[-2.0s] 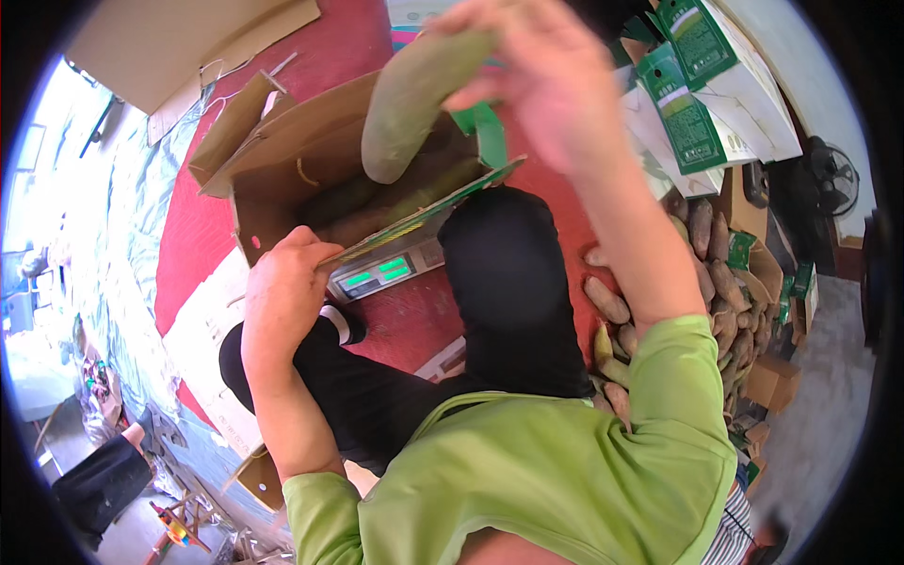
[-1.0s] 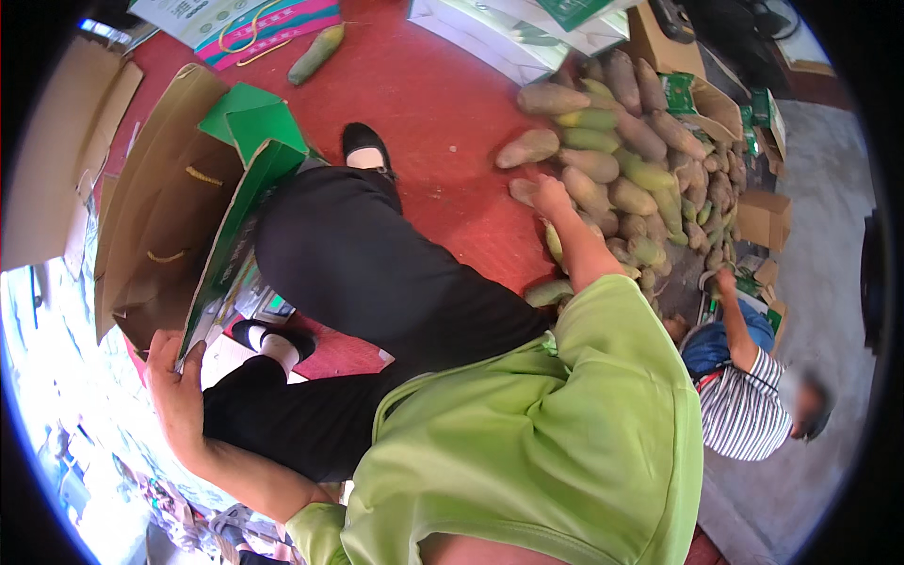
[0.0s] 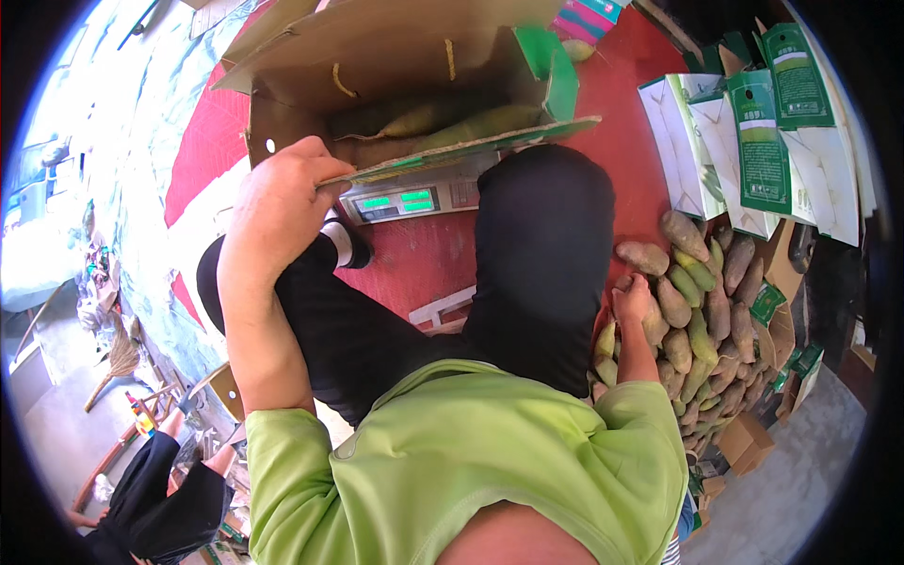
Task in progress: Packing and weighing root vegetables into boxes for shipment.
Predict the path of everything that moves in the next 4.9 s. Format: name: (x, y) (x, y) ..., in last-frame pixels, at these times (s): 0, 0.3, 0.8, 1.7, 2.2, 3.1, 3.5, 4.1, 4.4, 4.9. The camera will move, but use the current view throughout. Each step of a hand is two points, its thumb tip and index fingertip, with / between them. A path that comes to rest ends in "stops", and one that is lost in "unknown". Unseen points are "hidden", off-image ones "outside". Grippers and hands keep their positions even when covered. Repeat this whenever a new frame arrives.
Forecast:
green cardboard gift box: (403, 106) (403, 104) (390, 107) (419, 85) (419, 99) (393, 97) (390, 102) (398, 112) (410, 109) (435, 111)
long brown radish: (624, 285) (641, 260) (702, 90) (372, 111) stops
brownish-green radish: (655, 323) (655, 323) (655, 323) (655, 323) (633, 311) (646, 251) (612, 42) (450, 103) stops
left hand: (334, 186)/(346, 174) (337, 191)/(349, 174) (337, 191)/(348, 178) (327, 184)/(332, 167) (332, 189)/(335, 162) (342, 186)/(346, 163) (345, 183)/(347, 164) (331, 185)/(338, 163) (333, 181)/(337, 155) (347, 171)/(347, 149)
right hand: (616, 292)/(631, 278) (644, 269)/(661, 261) (769, 154)/(794, 126) (584, 279)/(588, 272) (636, 324)/(651, 300) (650, 267)/(655, 258) (658, 107)/(665, 46) (644, 95)/(653, 66) (637, 250)/(642, 243) (614, 307)/(634, 277)

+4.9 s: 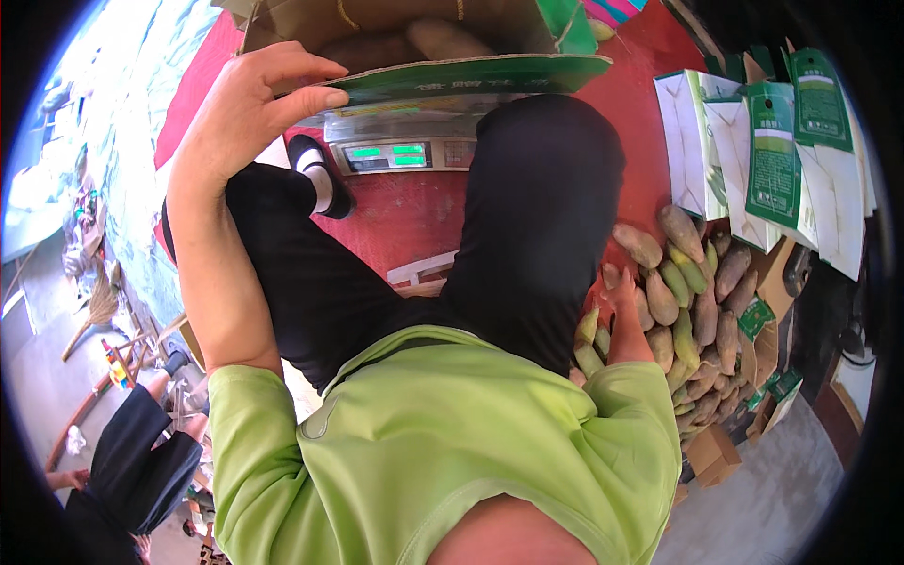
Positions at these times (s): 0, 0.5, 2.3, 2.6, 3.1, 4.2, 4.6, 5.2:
green cardboard gift box: (431, 49) (412, 43) (396, 44) (396, 44) (396, 44) (396, 45) (385, 47) (383, 38)
slender green radish: (586, 328) (586, 328) (586, 328) (586, 328) (586, 328) (599, 320) (631, 253) (761, 105)
left hand: (326, 99)/(331, 79) (332, 128)/(332, 98) unknown
right hand: (600, 292)/(624, 264) (588, 294)/(608, 271) (653, 212)/(662, 201) (602, 312)/(602, 308) (576, 302)/(585, 293) (625, 296)/(618, 296) (672, 254)/(664, 253) (848, 208)/(843, 182)

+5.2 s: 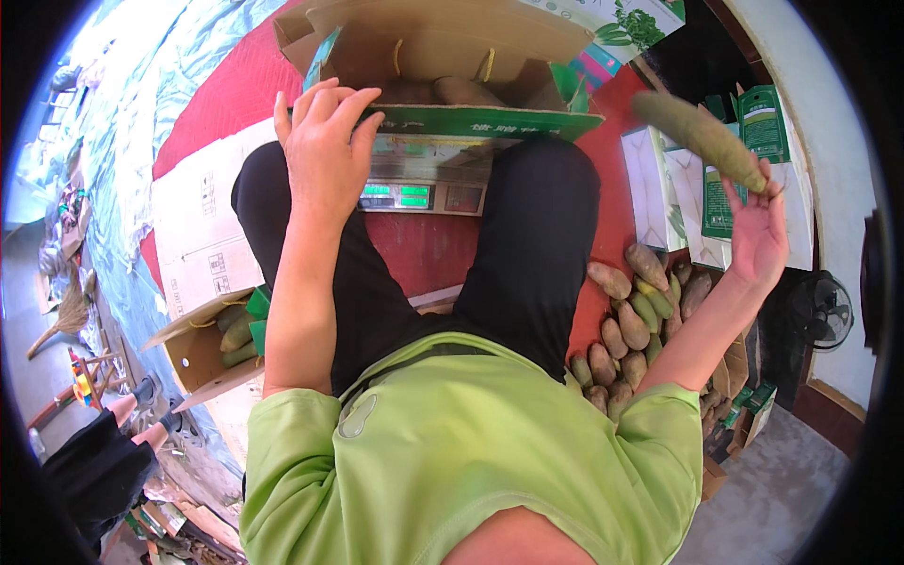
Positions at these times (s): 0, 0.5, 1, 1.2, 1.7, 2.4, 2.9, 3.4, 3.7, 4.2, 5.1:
green cardboard gift box: (449, 85) (438, 79) (428, 94) (437, 97) (430, 78) (435, 77) (344, 57) (146, 187) (171, 280) (179, 276) (255, 261)
long brown radish: (405, 93) (405, 93) (405, 93) (405, 93) (405, 93) hidden hidden (182, 181) (184, 269) hidden hidden
brownish-green radish: (466, 93) (466, 93) (466, 93) (466, 93) (466, 93) (463, 95) (393, 64) (219, 153) (213, 246) hidden hidden
slender green radish: (699, 137) (426, 89) hidden hidden hidden hidden hidden (185, 204) (193, 287) hidden hidden
left hand: (372, 116)/(375, 92) (371, 118)/(370, 96) (369, 115)/(369, 94) (374, 118)/(373, 95) (371, 120)/(370, 95) (406, 125)/(402, 128) (276, 122)/(276, 122) (146, 261)/(147, 266) (165, 339)/(170, 339) (170, 302)/(165, 289) (251, 161)/(260, 147)
right hand: (780, 198)/(772, 180) (617, 72)/(614, 47) (573, 236)/(588, 215) (586, 227)/(601, 207) (645, 203)/(660, 187) (573, 38)/(577, 34) outside (206, 69)/(212, 56) (207, 206)/(212, 193) (264, 101)/(266, 99) (681, 118)/(702, 106)

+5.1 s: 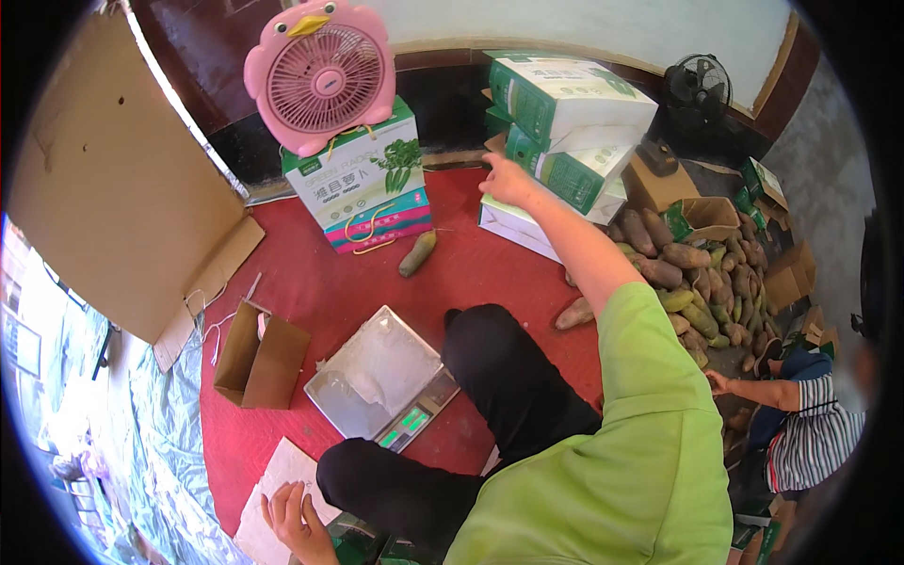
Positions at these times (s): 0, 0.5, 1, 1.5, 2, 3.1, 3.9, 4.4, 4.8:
green cardboard gift box: (568, 102) (584, 103) (588, 111) (583, 110) (592, 113) (313, 338) (349, 371) (369, 345) (366, 351)
left hand: (304, 500)/(301, 490) (403, 381)/(405, 368) (376, 393)/(374, 379) (377, 402)/(376, 387) (382, 399)/(381, 386) (330, 426)/(303, 397) (340, 433)/(344, 419) (336, 428)/(337, 415) (330, 428)/(329, 418)
right hand: (482, 188)/(482, 158) (560, 163)/(577, 136) (539, 153)/(554, 130) (517, 116)/(544, 103) (549, 126)/(560, 122) (410, 202)/(421, 222) (438, 266)/(431, 257) (600, 355)/(597, 352) (622, 398)/(619, 388)

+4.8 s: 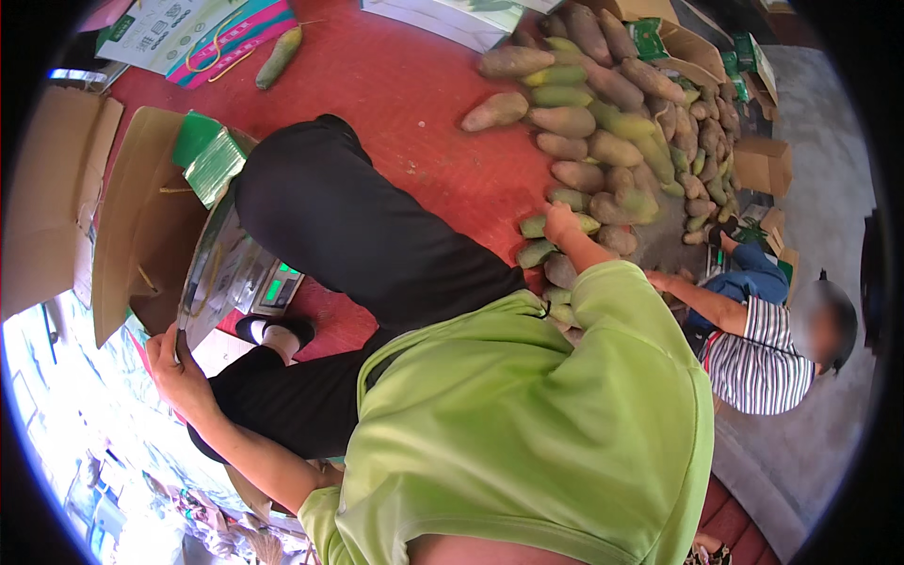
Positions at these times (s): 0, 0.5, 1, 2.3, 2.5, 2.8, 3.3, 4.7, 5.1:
short green radish: (554, 225) (561, 226) (516, 203) hidden hidden hidden hidden hidden hidden
thick green radish: hidden hidden hidden hidden hidden hidden hidden (626, 183) (583, 148)
left hand: (179, 336)/(175, 324) (186, 352)/(179, 331) (194, 347)/(186, 326) (197, 345)/(194, 326) (195, 340)/(193, 324) (182, 343)/(179, 329) (180, 336)/(177, 325) (192, 347)/(185, 326) (200, 343)/(193, 323)
right hand: (548, 225)/(545, 211) (536, 233)/(529, 222) (527, 211)/(520, 189) (177, 325)/(159, 307) (129, 251)/(103, 218) (515, 144)/(517, 129) (490, 229)/(489, 216) (619, 198)/(623, 189) (592, 134)/(590, 122)

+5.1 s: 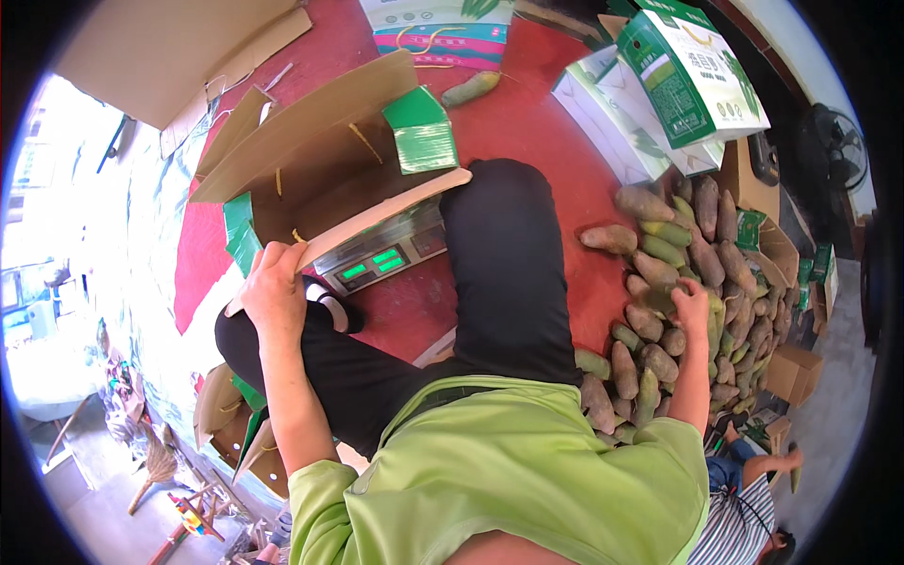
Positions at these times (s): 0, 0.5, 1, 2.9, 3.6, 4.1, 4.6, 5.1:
thick green radish: (661, 301) (470, 87) (396, 181) (396, 181) (396, 181) hidden hidden hidden
tapered brown radish: (609, 239) (609, 239) (609, 239) (611, 219) (416, 77) (334, 208) hidden hidden
right hand: (675, 293)/(678, 283) (534, 85)/(507, 32) (401, 116)/(388, 99) (598, 228)/(610, 205) (432, 76)/(451, 16) (308, 165)/(309, 142) (575, 197)/(579, 190) (609, 313)/(611, 306)

